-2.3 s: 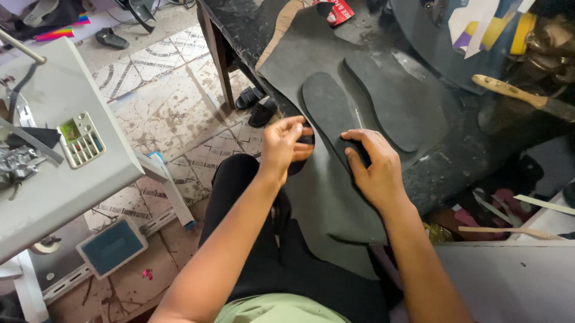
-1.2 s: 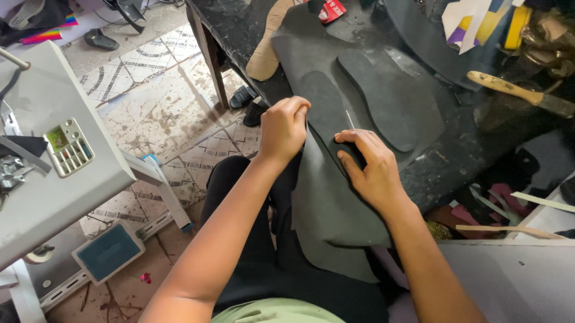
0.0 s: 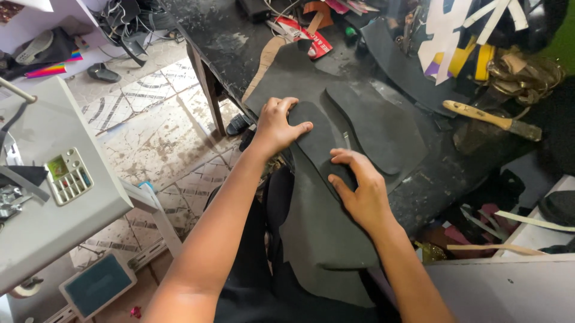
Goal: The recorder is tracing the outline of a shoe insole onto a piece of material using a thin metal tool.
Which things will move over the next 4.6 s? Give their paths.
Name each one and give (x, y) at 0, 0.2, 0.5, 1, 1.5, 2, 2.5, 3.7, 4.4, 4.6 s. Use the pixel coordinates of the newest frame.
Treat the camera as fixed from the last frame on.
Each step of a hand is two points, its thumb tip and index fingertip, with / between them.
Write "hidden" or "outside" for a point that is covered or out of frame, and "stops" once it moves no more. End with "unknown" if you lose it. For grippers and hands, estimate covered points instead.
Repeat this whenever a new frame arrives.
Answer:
thin metal tracing tool: (348, 144) (357, 154) (358, 158) (358, 159) (359, 159) (358, 160) (444, 176) (398, 140) (386, 143) (387, 143)
dark grey insole template: (322, 148) (324, 149) (322, 150) (321, 149) (322, 149) (322, 148) (323, 152) (315, 156) (313, 160) (313, 161)
left hand: (309, 127)/(297, 101) (303, 121)/(295, 102) (286, 110)/(294, 103) (290, 113)/(295, 105) (291, 117)/(295, 105) (309, 122)/(309, 119) (341, 174)/(308, 122) (333, 143)/(311, 123) (329, 149)/(344, 123) (330, 150)/(343, 125)
right hand: (331, 178)/(333, 161) (331, 178)/(341, 158) (330, 180)/(341, 159) (330, 179)/(341, 161) (331, 180)/(342, 162) (331, 180)/(342, 162) (429, 166)/(435, 156) (369, 147)/(378, 131) (362, 152)/(365, 136) (371, 147)/(367, 137)

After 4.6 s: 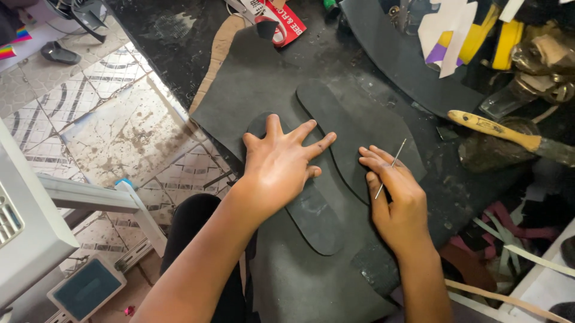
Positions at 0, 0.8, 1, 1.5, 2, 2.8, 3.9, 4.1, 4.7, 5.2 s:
thin metal tracing tool: (391, 169) (457, 174) (466, 172) (505, 170) (302, 114) (236, 103) (233, 118) (234, 116) (235, 114) (235, 110)
dark grey insole template: (296, 184) (310, 172) stops
left hand: (316, 172)/(332, 136) (322, 176)/(324, 121) (326, 172)/(299, 129) (323, 190)/(304, 160) (329, 187)/(300, 151) (319, 178)/(296, 149) (306, 179)/(290, 150) (304, 180)/(288, 147) (304, 178)/(287, 148) (299, 175)/(286, 150)
right hand: (368, 173)/(363, 160) (534, 185)/(468, 156) (539, 181)/(473, 158) (467, 160)/(482, 164) (291, 113)/(294, 104) (232, 121)/(244, 117) (233, 132)/(246, 124) (233, 130)/(245, 122) stops

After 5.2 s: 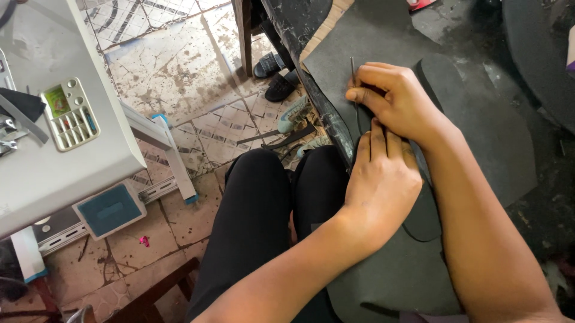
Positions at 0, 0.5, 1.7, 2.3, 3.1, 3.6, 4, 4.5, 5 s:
thin metal tracing tool: (354, 79) (361, 64) (363, 56) (356, 70) (378, 50) (387, 44) (373, 50) (392, 44) (403, 42)
left hand: (403, 167)/(394, 137) (405, 165)/(396, 131) (413, 184)/(385, 116) (414, 184)/(383, 124) (416, 185)/(385, 116) (416, 185)/(386, 125) (416, 186)/(388, 119) stops
right hand: (346, 96)/(361, 94) (354, 81)/(364, 80) (354, 73)/(367, 73) (348, 88)/(356, 86) (365, 68)/(371, 70) (375, 59)/(380, 65) (363, 66)/(373, 67) (380, 59)/(383, 66) (390, 54)/(397, 63)

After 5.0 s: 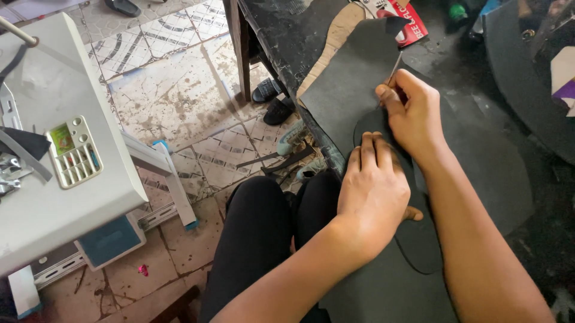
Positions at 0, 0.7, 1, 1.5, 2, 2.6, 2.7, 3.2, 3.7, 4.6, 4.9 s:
thin metal tracing tool: (392, 76) (391, 79) (398, 84) (408, 92) (414, 99) (431, 127) (433, 132) (447, 174) (457, 211) (417, 116) (404, 98)
left hand: (416, 215)/(384, 148) (415, 213)/(383, 152) (415, 211)/(381, 149) (413, 213)/(380, 146) (414, 217)/(384, 153) (416, 219)/(383, 149) (414, 221)/(382, 154) (411, 221)/(381, 161) (411, 219)/(382, 156) (413, 221)/(378, 157) (412, 219)/(378, 167)
right hand: (381, 88)/(388, 96) (379, 89)/(384, 97) (385, 90)/(391, 99) (393, 95)/(395, 103) (398, 104)/(401, 101) (412, 132)/(416, 128) (413, 138)/(418, 135) (428, 177)/(433, 174) (439, 209)/(445, 206) (404, 123)/(412, 118) (393, 106)/(399, 100)

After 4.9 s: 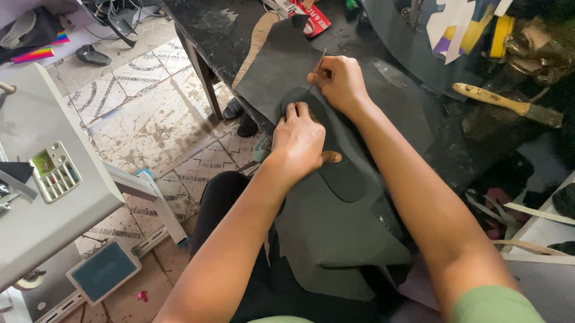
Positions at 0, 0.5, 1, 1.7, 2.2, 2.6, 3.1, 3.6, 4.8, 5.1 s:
thin metal tracing tool: (317, 70) (335, 91) (351, 122) (346, 109) (359, 139) (351, 132) (373, 153) (361, 139) (385, 171) (388, 172)
left hand: (338, 160)/(306, 126) (340, 159)/(305, 112) (336, 161)/(305, 113) (338, 162)/(309, 114) (336, 161)/(306, 114) (334, 161)/(305, 118) (337, 160)/(305, 117) (338, 161)/(307, 121) (341, 162)/(328, 143) (346, 174)/(326, 143)
right hand: (310, 78)/(315, 73) (326, 96)/(330, 93) (341, 128)/(344, 126) (338, 117)/(343, 116) (353, 144)/(356, 144) (345, 137)/(348, 133) (364, 159)/(369, 158) (354, 146)/(359, 146) (375, 176)/(379, 176) (375, 177)/(379, 177)

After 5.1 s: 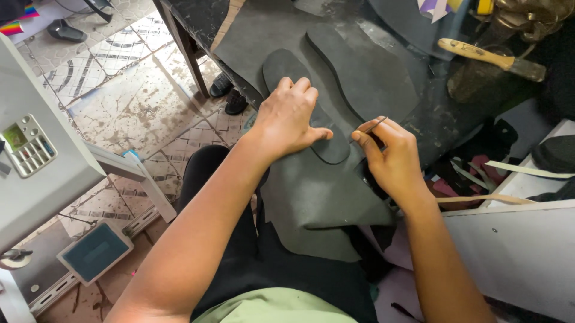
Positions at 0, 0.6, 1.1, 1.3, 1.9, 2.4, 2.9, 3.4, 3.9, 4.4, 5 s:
thin metal tracing tool: (369, 128) (368, 124) (372, 137) (374, 147) (374, 152) (368, 159) (363, 162) (357, 164) (356, 168) (352, 173) (335, 174)
left hand: (329, 135)/(309, 104) (335, 148)/(309, 104) (336, 151)/(308, 104) (335, 150)/(308, 106) (334, 149)/(309, 106) (335, 150)/(309, 106) (335, 149)/(310, 105) (336, 150)/(308, 105) (332, 148)/(309, 107) (320, 137)/(310, 106) (315, 132)/(311, 106)
right hand: (357, 134)/(360, 134) (354, 130)/(357, 131) (353, 139)/(359, 140) (354, 144)/(359, 145) (353, 151)/(358, 152) (349, 156)/(354, 157) (343, 159)/(348, 160) (338, 161)/(344, 161) (337, 165)/(342, 166) (335, 168)/(341, 170) (322, 168)/(328, 169)

